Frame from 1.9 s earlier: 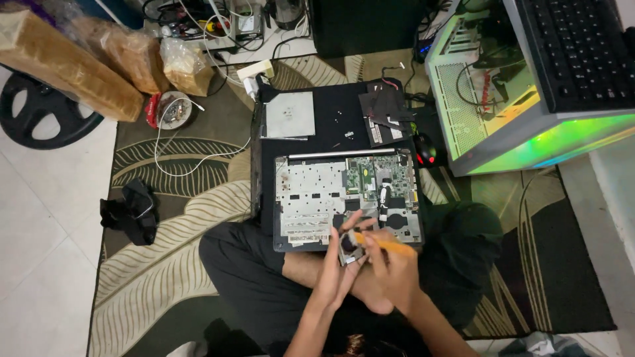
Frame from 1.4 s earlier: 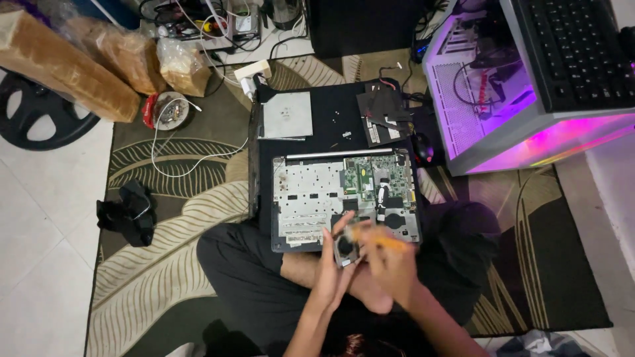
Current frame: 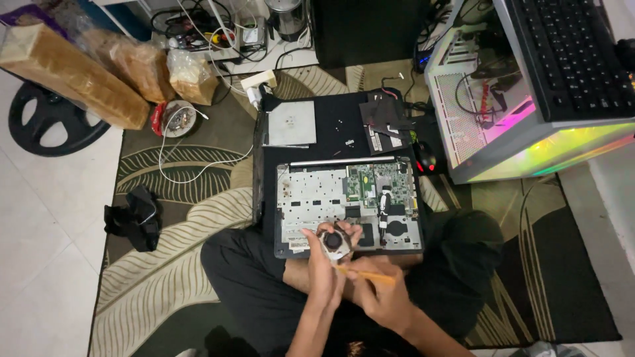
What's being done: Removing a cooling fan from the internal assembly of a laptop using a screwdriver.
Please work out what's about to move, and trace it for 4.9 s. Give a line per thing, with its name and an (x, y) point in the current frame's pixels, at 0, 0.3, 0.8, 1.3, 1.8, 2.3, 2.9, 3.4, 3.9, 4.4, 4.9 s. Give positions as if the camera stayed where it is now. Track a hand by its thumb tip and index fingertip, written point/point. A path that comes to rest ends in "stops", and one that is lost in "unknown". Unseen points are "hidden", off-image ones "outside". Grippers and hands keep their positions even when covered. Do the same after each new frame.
small laptop cooling fan: (334, 243) (338, 250) (346, 252) (346, 252) (341, 244) (350, 236) (345, 247) (347, 247) (342, 247) (305, 186) (347, 127)
orange-handled cleaning brush: (365, 275) (387, 249) (372, 258) (368, 262) (367, 250) (369, 254) (371, 248) (378, 241) (375, 249) (465, 232) (447, 226)
left hand: (300, 231)/(334, 232) (319, 226)/(351, 233) (327, 231)/(360, 225) (318, 234)/(365, 218) (318, 228)/(347, 211) (335, 234)/(343, 216) (327, 236)/(342, 218) (328, 236)/(343, 218) (320, 237)/(339, 219) (307, 187)/(300, 172) (354, 128)/(357, 120)
right hand: (352, 276)/(345, 271) (374, 255)/(367, 255) (360, 266)/(350, 264) (360, 270)/(350, 268) (352, 252)/(341, 254) (359, 261)/(348, 262) (358, 251)/(354, 247) (368, 241)/(356, 233) (358, 249)/(345, 242) (454, 220)/(444, 213) (440, 215)/(433, 203)

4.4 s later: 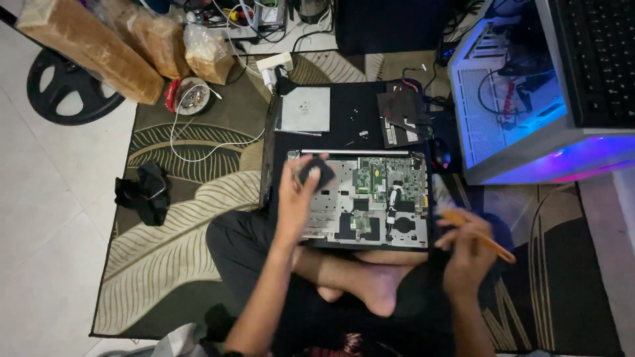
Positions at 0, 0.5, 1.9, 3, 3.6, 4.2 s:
small laptop cooling fan: (316, 174) (365, 115) (403, 110) stops
orange-handled cleaning brush: (478, 236) (460, 227) (452, 219) (389, 233) (370, 198) (371, 160)
black and white screwdriver: (394, 201) (394, 201) (394, 201) (299, 183) (308, 186) (307, 186)
left hand: (318, 175)/(312, 159) (373, 117)/(376, 109) (406, 133)/(403, 132) (296, 185)/(306, 192) (312, 188)/(307, 198) (311, 189)/(307, 198)
right hand: (469, 223)/(458, 215) (453, 215)/(447, 202) (446, 208)/(442, 195) (380, 231)/(382, 230) (369, 198)/(364, 198) (367, 150)/(370, 158)

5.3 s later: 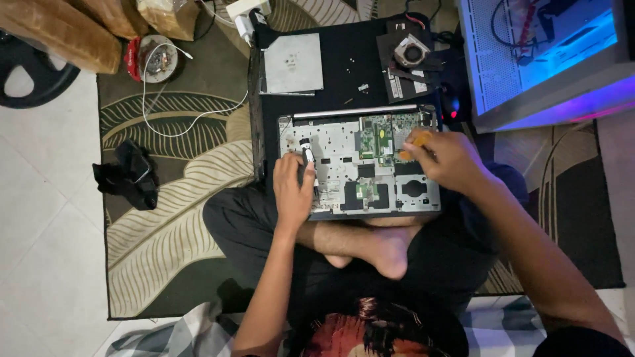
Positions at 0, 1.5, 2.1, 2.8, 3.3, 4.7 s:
orange-handled cleaning brush: (416, 145) (340, 157) stops
black and white screwdriver: (308, 157) (418, 163) (428, 106) (407, 114) (403, 111) (414, 109)
left hand: (311, 160)/(308, 169) (404, 170)/(405, 157) (402, 161)/(401, 135) stops
right hand: (411, 147)/(412, 141) (412, 180)/(448, 131) (419, 115)/(457, 83) (394, 120)/(410, 94) (403, 123)/(412, 100) (397, 119)/(433, 89)

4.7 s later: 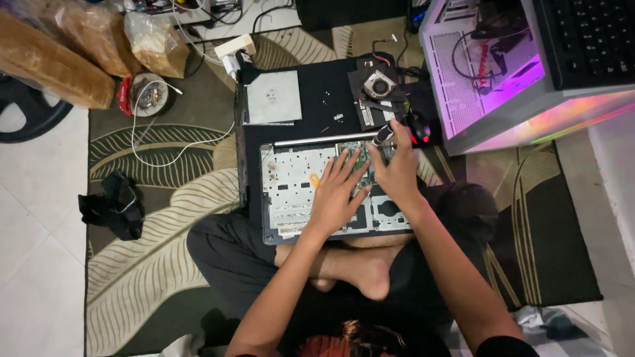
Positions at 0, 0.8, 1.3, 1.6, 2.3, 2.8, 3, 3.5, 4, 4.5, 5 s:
black and white screwdriver: (383, 137) (383, 135) (382, 135) (388, 134) (390, 134) (384, 135) (386, 133) (386, 135) (405, 133) (407, 142) (458, 161)
left hand: (371, 185)/(370, 162) (370, 184)/(368, 163) (370, 185)/(368, 162) (371, 185)/(369, 162) (369, 182)/(368, 165) (369, 180)/(369, 165) (369, 180)/(369, 164) (369, 181)/(369, 165) (367, 179)/(370, 162) (364, 167)/(367, 161) (323, 95)/(320, 96)
right hand: (367, 146)/(395, 120) (371, 145)/(396, 119) (372, 145)/(395, 119) (376, 145)/(405, 118) (378, 145)/(407, 118) (374, 146)/(398, 118) (374, 146)/(398, 119) (372, 146)/(398, 118) (391, 145)/(433, 117) (389, 156)/(443, 126) (435, 165)/(489, 149)

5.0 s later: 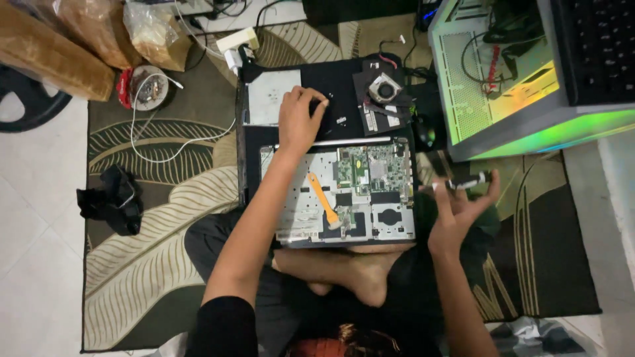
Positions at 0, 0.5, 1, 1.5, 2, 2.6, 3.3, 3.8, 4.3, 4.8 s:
black and white screwdriver: (463, 181) (458, 202) (451, 195) (428, 222) (424, 226) (455, 206) (421, 177) (419, 180) (400, 190) (406, 187)
left hand: (326, 105)/(323, 105) (324, 101)/(324, 98) (301, 127)/(300, 127) (274, 248)/(262, 245) (270, 245)/(278, 244) (243, 248)/(242, 246) (380, 191)/(379, 163) stops
right hand: (440, 185)/(497, 172) (441, 209)/(485, 190) (445, 201)/(456, 184) (413, 222)/(423, 211) (409, 225)/(416, 222) (445, 215)/(451, 198) (409, 180)/(448, 160) (405, 185)/(439, 167) (384, 191)/(400, 178) (391, 190)/(413, 174)

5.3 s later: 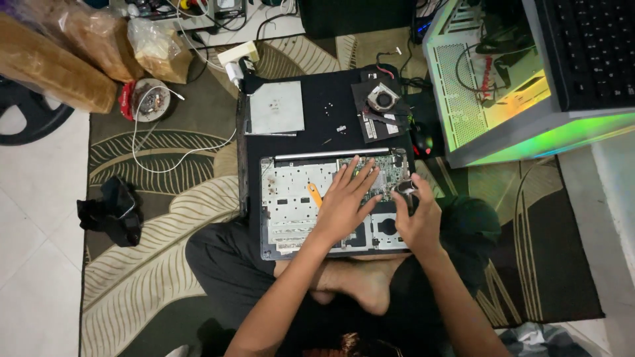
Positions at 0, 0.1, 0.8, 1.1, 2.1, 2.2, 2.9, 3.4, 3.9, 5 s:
black and white screwdriver: (407, 190) (401, 188) (398, 187) (397, 188) (451, 195) (459, 203) (459, 214) (457, 214) (458, 215) (416, 191)
left hand: (381, 195)/(378, 167) (381, 195)/(378, 168) (382, 198)/(378, 170) (381, 199)/(378, 171) (383, 199)/(381, 196) (384, 199)/(380, 196) (386, 191)/(377, 189) (386, 191)/(381, 185) stops
right hand: (391, 195)/(411, 174) (387, 196)/(407, 174) (389, 196)/(404, 173) (388, 197)/(406, 173) (430, 200)/(478, 182) (438, 206)/(488, 190) (444, 215)/(489, 204) (444, 218)/(486, 205) (444, 216)/(488, 207) (403, 197)/(434, 179)

